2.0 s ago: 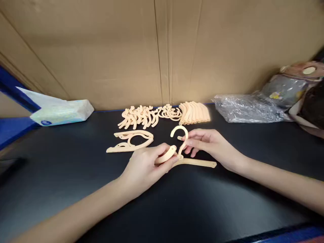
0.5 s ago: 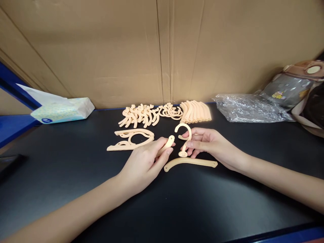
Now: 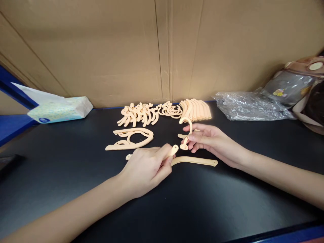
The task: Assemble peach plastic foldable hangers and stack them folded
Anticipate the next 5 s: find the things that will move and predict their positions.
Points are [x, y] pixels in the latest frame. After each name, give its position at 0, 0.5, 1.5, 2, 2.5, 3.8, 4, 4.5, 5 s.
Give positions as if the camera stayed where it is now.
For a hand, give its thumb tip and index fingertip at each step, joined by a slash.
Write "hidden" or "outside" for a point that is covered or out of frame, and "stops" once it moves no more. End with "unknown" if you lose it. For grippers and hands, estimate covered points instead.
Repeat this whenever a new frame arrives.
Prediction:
peach plastic hanger hook: [190, 130] [191, 130] [192, 131] [193, 131] [194, 131] [193, 132] [192, 132] [192, 132] [169, 125]
peach plastic hanger arm: [154, 155] [158, 155] [159, 156] [160, 156] [159, 156] [159, 156] [159, 156] [154, 158] [151, 169]
left hand: [168, 157]/[167, 164] [173, 158]/[172, 164] [178, 158]/[178, 153] [179, 159]/[177, 153] [178, 160]/[177, 155] [176, 158]/[176, 157] [176, 157]/[176, 157] [170, 157]/[175, 155] [170, 143]/[166, 152]
right hand: [188, 136]/[183, 131] [187, 137]/[182, 132] [188, 138]/[187, 135] [188, 138]/[188, 135] [188, 139]/[187, 127] [188, 138]/[183, 118] [186, 140]/[182, 121] [184, 144]/[185, 131] [183, 173]/[182, 167]

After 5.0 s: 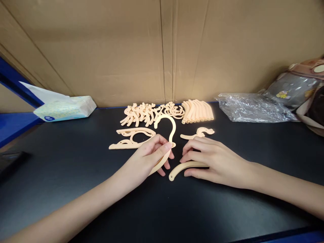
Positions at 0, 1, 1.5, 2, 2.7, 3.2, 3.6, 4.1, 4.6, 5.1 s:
peach plastic hanger hook: [173, 126] [176, 133] [180, 136] [182, 138] [184, 138] [187, 139] [188, 141] [187, 143] [183, 138] [185, 137]
peach plastic hanger arm: [155, 168] [151, 175] [151, 176] [151, 179] [154, 180] [155, 180] [155, 180] [155, 181] [156, 181] [170, 174]
peach plastic hanger arm: [193, 164] [196, 157] [195, 158] [192, 162] [191, 167] [193, 167] [196, 166] [197, 156] [189, 144] [190, 139]
left hand: [174, 143]/[170, 152] [178, 146]/[179, 152] [181, 150]/[183, 154] [182, 154]/[182, 160] [183, 158]/[184, 163] [184, 158]/[188, 160] [185, 160]/[188, 165] [185, 163]/[184, 168] [185, 165]/[184, 167] [182, 177]/[183, 170]
right hand: [186, 173]/[185, 167] [188, 160]/[193, 162] [188, 161]/[189, 158] [188, 167]/[189, 162] [188, 170]/[194, 167] [188, 169]/[196, 169] [188, 169]/[200, 172] [188, 167]/[194, 155] [189, 164]/[187, 150] [191, 154]/[193, 151]

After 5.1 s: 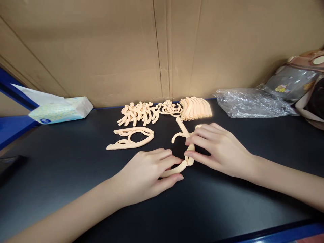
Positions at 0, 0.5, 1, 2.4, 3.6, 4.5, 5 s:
peach plastic hanger hook: [181, 135] [186, 145] [192, 145] [196, 145] stops
peach plastic hanger arm: [167, 173] [185, 163] [193, 161] [203, 160] stops
peach plastic hanger arm: [187, 136] [190, 140] [195, 140] [200, 139] stops
peach S-shaped hanger clip: [197, 129] [197, 129] [197, 129] [197, 129] [199, 130] [192, 130] [182, 167]
left hand: [180, 176]/[181, 168] [176, 165]/[182, 160] [175, 164]/[183, 161] [182, 181]/[190, 162] [184, 182]/[191, 161] [182, 180]/[194, 159] [184, 174]/[189, 152]
right hand: [188, 152]/[190, 149] [201, 142]/[194, 138] [205, 140]/[200, 142] [213, 130]/[214, 129] [211, 130]/[213, 133] [207, 128]/[210, 129] [200, 172]/[198, 169]

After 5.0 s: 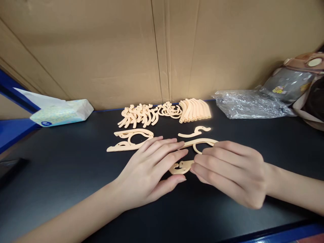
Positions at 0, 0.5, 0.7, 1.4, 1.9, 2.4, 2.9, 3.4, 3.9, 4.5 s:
peach plastic hanger hook: [195, 146] [195, 146] [194, 147] [189, 142] [189, 137] [191, 137] [188, 140] [189, 138] [188, 139] [189, 143]
peach plastic hanger arm: [199, 162] [197, 163] [197, 163] [191, 163] [191, 159] [191, 160] [190, 164] stops
peach plastic hanger arm: [199, 141] [199, 141] [194, 143] [190, 135] [192, 129] [194, 128] [193, 131] [193, 128] [193, 130] [194, 136]
peach S-shaped hanger clip: [181, 168] [173, 169] [168, 162] [167, 160] [168, 159] [170, 160] [171, 164] [169, 164] [171, 164] [174, 165]
left hand: [183, 175]/[188, 153] [175, 171]/[179, 164] [170, 164]/[175, 158] [170, 161]/[173, 154] [168, 161]/[173, 157] [166, 164]/[165, 171] [164, 171]/[163, 175] [178, 173]/[163, 173] [179, 171]/[164, 171] [178, 169]/[162, 171]
right hand: [199, 173]/[197, 170] [200, 162]/[204, 159] [197, 166]/[202, 163] [197, 163]/[195, 165] [190, 161]/[192, 161] [189, 162]/[191, 162] [187, 169]/[186, 162] [186, 165]/[182, 157] [187, 168]/[185, 163] [188, 169]/[188, 167]

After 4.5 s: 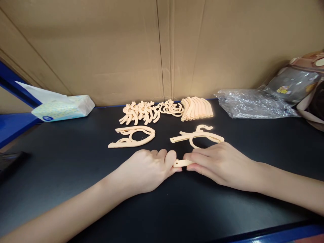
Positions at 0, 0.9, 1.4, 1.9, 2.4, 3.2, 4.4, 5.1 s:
peach plastic hanger hook: [191, 141] [191, 139] [192, 138] [191, 140] [192, 138] [192, 139] [190, 137] [186, 131]
peach plastic hanger arm: [193, 161] [193, 161] [193, 161] [193, 161] [194, 160] [193, 162] [194, 164] [195, 172]
peach plastic hanger arm: [196, 134] [196, 132] [197, 130] [196, 135] [198, 132] [197, 132] [194, 132] [188, 125]
peach S-shaped hanger clip: [175, 162] [171, 162] [174, 161] hidden hidden hidden hidden [150, 166]
left hand: [179, 167]/[164, 168] [180, 165]/[166, 165] [177, 164]/[164, 167] [178, 165]/[164, 168] [179, 162]/[164, 165] [180, 169]/[166, 166] [179, 169]/[169, 171] [170, 180]/[166, 183]
right hand: [190, 167]/[189, 165] [188, 165]/[189, 162] [189, 166]/[189, 161] [190, 167]/[191, 166] [191, 164]/[190, 161] [190, 165]/[190, 162] [193, 175]/[190, 161] [197, 138]/[190, 134]

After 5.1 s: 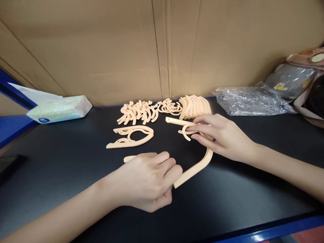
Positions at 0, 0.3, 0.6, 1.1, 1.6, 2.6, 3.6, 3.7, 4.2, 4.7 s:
peach plastic hanger hook: [184, 129] [184, 127] [185, 127] [187, 127] [187, 127] [182, 140] [181, 144] [182, 143] [175, 149] [175, 153]
peach plastic hanger arm: [195, 170] [193, 170] [191, 172] [187, 176] [187, 175] [185, 160] [181, 156] [181, 156] [165, 148] [163, 145]
peach plastic hanger arm: [186, 124] [188, 121] [189, 122] [193, 122] [193, 123] [185, 134] [187, 137] [188, 137] [181, 160] [176, 170]
peach S-shaped hanger clip: [149, 165] [169, 176] [168, 165] [177, 168] [179, 172] [177, 153] [175, 143] [177, 143] [175, 141] [173, 145]
left hand: [170, 179]/[166, 182] [168, 162]/[180, 157] [173, 158]/[181, 142] [164, 155]/[176, 154] [178, 181]/[180, 174] [172, 157]/[181, 151] [171, 149]/[172, 141] [171, 150]/[174, 139] [168, 150]/[171, 136] [167, 147]/[170, 144]
right hand: [196, 136]/[188, 133] [196, 134]/[188, 130] [198, 135]/[189, 131] [195, 137]/[189, 131] [194, 137]/[191, 131] [192, 144]/[186, 142] [193, 152]/[184, 147] [193, 153]/[185, 147] [188, 174]/[174, 158] [189, 165]/[186, 159]

